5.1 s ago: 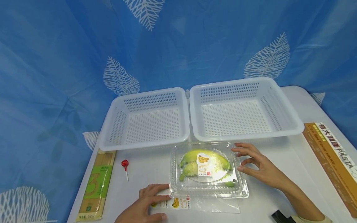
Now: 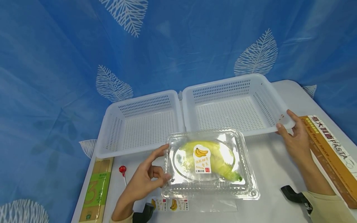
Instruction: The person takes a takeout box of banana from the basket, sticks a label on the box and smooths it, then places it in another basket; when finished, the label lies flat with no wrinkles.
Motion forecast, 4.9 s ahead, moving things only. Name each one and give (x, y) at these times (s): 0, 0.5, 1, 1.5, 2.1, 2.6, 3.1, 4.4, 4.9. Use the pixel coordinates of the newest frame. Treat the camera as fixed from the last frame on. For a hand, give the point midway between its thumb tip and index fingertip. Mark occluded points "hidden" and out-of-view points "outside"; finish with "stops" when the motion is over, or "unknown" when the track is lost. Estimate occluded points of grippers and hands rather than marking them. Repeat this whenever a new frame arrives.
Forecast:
clear plastic takeout box of bananas: (208, 164) (211, 157) (216, 144) (219, 125) (220, 109) (221, 99) (223, 95) (229, 108) (229, 109)
left hand: (169, 161) (171, 155) (175, 141) (181, 124) (185, 108) (188, 97) (194, 93) (208, 104) (209, 108)

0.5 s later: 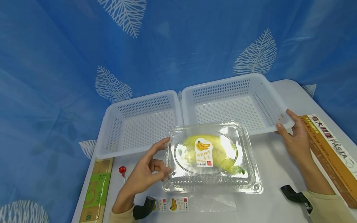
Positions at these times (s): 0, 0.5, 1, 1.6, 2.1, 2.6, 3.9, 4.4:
clear plastic takeout box of bananas: (210, 157) (215, 144) (218, 126) (219, 110) (220, 99) (222, 95) (229, 108) (228, 109)
left hand: (170, 155) (174, 142) (180, 124) (184, 109) (187, 97) (193, 93) (208, 104) (208, 108)

